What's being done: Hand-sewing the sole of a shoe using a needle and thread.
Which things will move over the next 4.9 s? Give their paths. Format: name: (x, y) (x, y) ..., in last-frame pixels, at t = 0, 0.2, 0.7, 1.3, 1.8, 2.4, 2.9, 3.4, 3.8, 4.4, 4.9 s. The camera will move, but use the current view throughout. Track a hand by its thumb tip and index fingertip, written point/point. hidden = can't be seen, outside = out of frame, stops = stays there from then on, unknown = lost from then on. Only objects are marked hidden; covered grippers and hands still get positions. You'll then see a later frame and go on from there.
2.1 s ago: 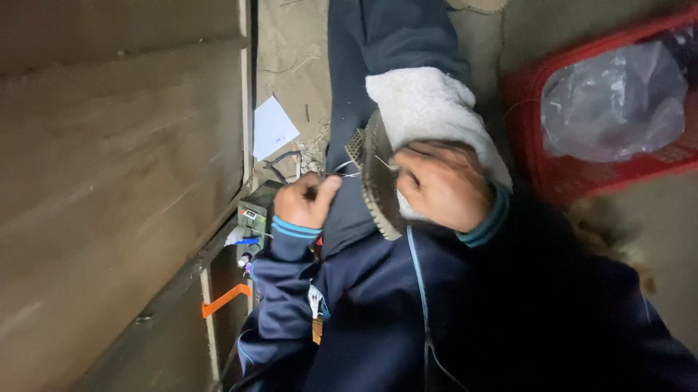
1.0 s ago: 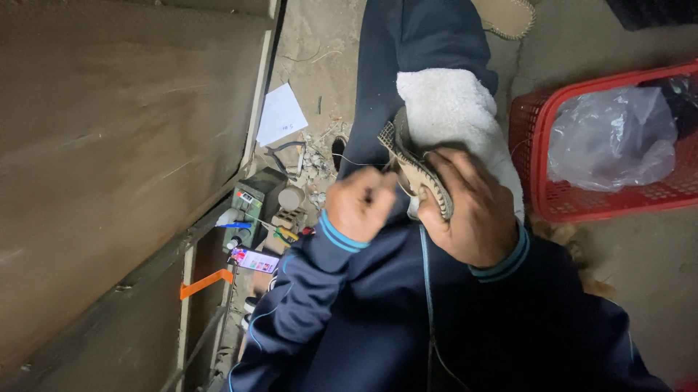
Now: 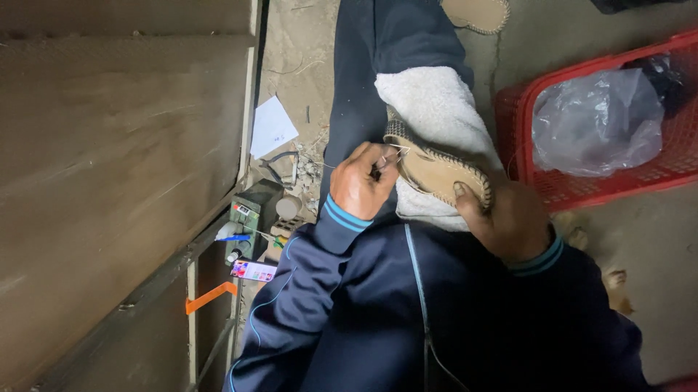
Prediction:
tan sandal with woven strap: (436, 169) (437, 170) (404, 176) (394, 176) (416, 176) (445, 166) (457, 155) (454, 157) (451, 158) (447, 156) (426, 154)
sewing awl needle: (381, 167) (371, 175) (256, 203) (366, 183) (387, 193) (419, 182) (397, 156) (431, 147) (431, 148) (420, 152) (397, 152)
white sewing thread: (393, 151) (391, 153) (329, 175) (371, 169) (340, 168) (350, 166) (357, 155) (357, 155) (357, 155) (357, 155) (445, 145)
left hand: (391, 161)/(391, 160) (393, 173)/(400, 167) (273, 200)/(269, 208) (382, 179)/(381, 166) (387, 179)/(394, 164) (411, 171)/(413, 168) (391, 182)/(397, 155) (425, 171)/(434, 150) (421, 172)/(431, 152) (406, 177)/(419, 161) (390, 163)/(410, 146)
right hand: (463, 191)/(482, 184) (461, 188)/(478, 179) (431, 229)/(452, 208) (513, 187)/(479, 165) (457, 214)/(438, 169) (454, 228)/(466, 158) (488, 167)/(500, 147) (469, 167)/(491, 143) (470, 180)/(493, 154) (470, 186)/(478, 159) (433, 184)/(437, 143)

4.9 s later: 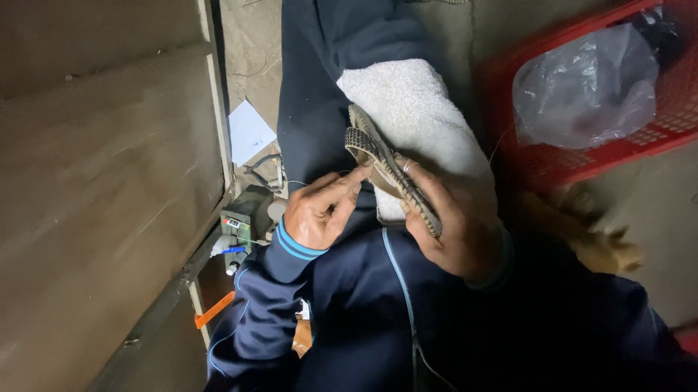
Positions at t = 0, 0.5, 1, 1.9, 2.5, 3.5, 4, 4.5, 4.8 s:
tan sandal with woven strap: (390, 172) (380, 172) (354, 193) (349, 190) (348, 191) (350, 192) (339, 193) (339, 200) (331, 209)
sewing awl needle: (360, 173) (355, 171) (328, 186) (320, 192) (319, 194) (329, 189) (304, 191) (302, 200) (287, 212)
white sewing thread: (407, 166) (393, 175) (370, 186) (367, 152) (357, 174) (356, 172) (347, 172) (323, 188) (309, 192)
left hand: (355, 186)/(373, 165) (351, 184)/(367, 163) (332, 193)/(330, 170) (321, 184)/(323, 202) (323, 187)/(318, 202) (326, 186)/(332, 196) (305, 199)/(291, 216) (310, 201)/(312, 219) (303, 204)/(309, 215)
right hand: (403, 203)/(400, 160) (398, 206)/(390, 165) (368, 282)/(369, 191) (388, 130)/(394, 136) (364, 167)/(374, 177) (362, 178)/(347, 158) (358, 173)/(346, 149) (372, 205)/(365, 211) (346, 269)/(339, 225)

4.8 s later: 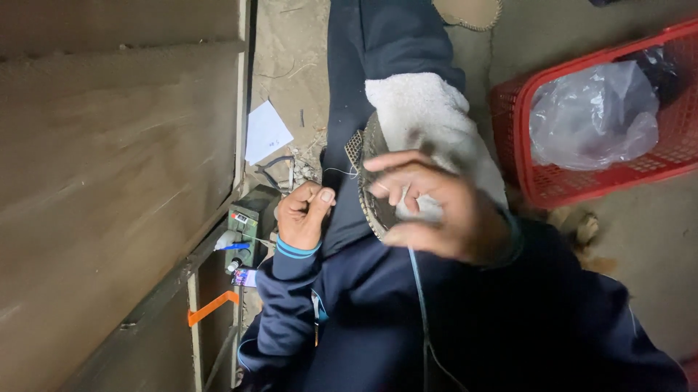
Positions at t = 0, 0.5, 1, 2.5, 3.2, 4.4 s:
tan sandal with woven strap: (373, 180) (414, 168) (412, 170) (416, 172) (414, 177) (430, 175)
sewing awl needle: (312, 196) (333, 192) (369, 202) (368, 180) (215, 216) (411, 194)
white sewing thread: (344, 171) (375, 165) (377, 178) (382, 166) (312, 178) (344, 174)
left hand: (329, 189)/(332, 202) (353, 185)/(353, 191) (394, 192)/(391, 200) (385, 175)/(380, 170) (238, 197)/(238, 197) (406, 180)/(410, 181)
right hand: (383, 238)/(379, 196) (430, 184)/(420, 149) (423, 184)/(427, 174) (432, 190)/(440, 179) (410, 206)/(439, 192) (453, 218)/(452, 176)

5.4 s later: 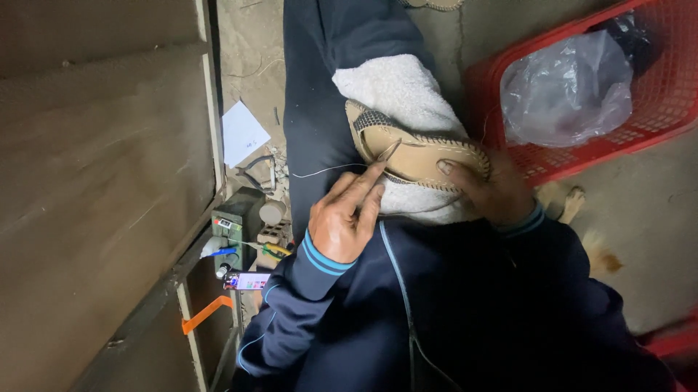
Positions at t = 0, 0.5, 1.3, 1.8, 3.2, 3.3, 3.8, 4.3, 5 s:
tan sandal with woven strap: (419, 152) (416, 157) (388, 163) (388, 158) (386, 161) (385, 162) (386, 161) (357, 178) (346, 181)
sewing awl needle: (388, 154) (385, 161) (367, 164) (369, 157) (370, 156) (370, 156) (367, 159) (334, 180) (320, 189)
white sewing thread: (329, 169) (329, 169) (329, 169) (329, 169) (329, 169) (329, 169) (329, 169) (382, 175) (380, 148)
left hand: (380, 189)/(386, 163) (376, 194)/(386, 179) (357, 183)/(382, 166) (368, 178)/(382, 175) (374, 175)/(386, 151) (370, 177)/(384, 156) (370, 178)/(377, 156) (334, 186)/(340, 172) (321, 183)/(328, 190)
right hand: (450, 171)/(450, 147) (437, 178)/(436, 147) (413, 195)/(396, 153) (414, 196)/(397, 149) (411, 195)/(395, 153) (412, 195)/(398, 152) (410, 198)/(396, 152) (412, 200)/(402, 165) (426, 130)/(429, 127)

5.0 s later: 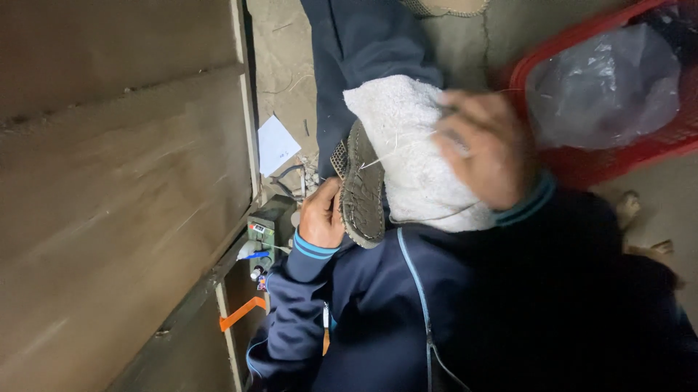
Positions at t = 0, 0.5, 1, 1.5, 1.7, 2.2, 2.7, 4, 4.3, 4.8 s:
sewing awl needle: (337, 193) (342, 190) (343, 187) (344, 186) (346, 185) (348, 185) (328, 202) (336, 196) (346, 198) (342, 187)
white sewing thread: (390, 152) (374, 172) (448, 62) (367, 175) (364, 179) (370, 170) (352, 176) (328, 183) (331, 183) (347, 160)
left hand: (337, 187)/(345, 194) (338, 189)/(347, 193) (342, 190)/(343, 204) (340, 186)/(346, 196) (342, 185)/(349, 192) (346, 186)/(353, 191) (334, 191)/(337, 198) (334, 205)/(324, 205) (334, 211)/(345, 214) (352, 185)/(353, 199)
right hand: (437, 134)/(439, 131) (382, 175)/(389, 172) (461, 125)/(476, 71) (375, 177)/(381, 174) (384, 194)/(376, 198) (384, 177)/(366, 158) (365, 172)/(351, 155) (377, 171)/(358, 167) (376, 180)/(354, 173) (373, 181)/(344, 174)

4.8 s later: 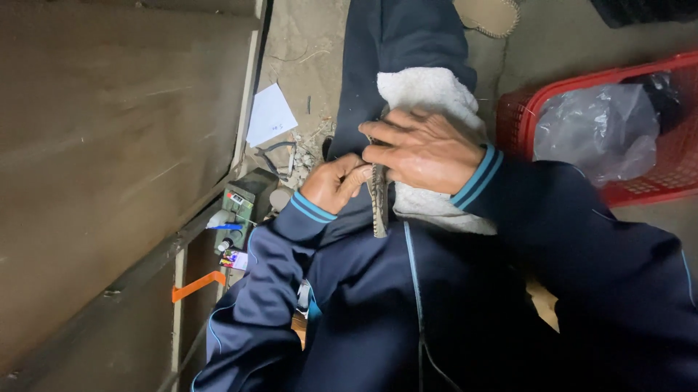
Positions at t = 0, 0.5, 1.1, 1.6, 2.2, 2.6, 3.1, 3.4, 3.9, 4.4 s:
tan sandal with woven strap: (377, 180) (379, 177) (380, 174) (402, 173) (452, 160) (450, 159) (448, 163) (446, 161) (447, 162) (452, 163)
sewing awl needle: (358, 168) (350, 172) (331, 177) (359, 174) (413, 168) (406, 174) (381, 197) (272, 186) (402, 166) (412, 179)
white sewing thread: (371, 142) (349, 160) (353, 165) (373, 166) (428, 148) (428, 148) (425, 160) (357, 166) (421, 153) (434, 163)
left hand: (369, 168)/(365, 182) (345, 180)/(330, 189) (348, 174)/(348, 190) (377, 173)/(372, 164) (432, 161)/(431, 157) (413, 163)/(404, 177) (412, 199)/(409, 194) (285, 195)/(279, 205) (411, 166)/(412, 160) (432, 171)/(438, 159)
right hand: (392, 168)/(365, 155) (395, 171)/(366, 136) (420, 199)/(425, 202) (407, 196)/(410, 147) (480, 167)/(462, 154) (475, 170)/(472, 168) (476, 171)/(477, 171) (473, 170)/(476, 172) (473, 170)/(475, 173) (517, 156)/(517, 166)

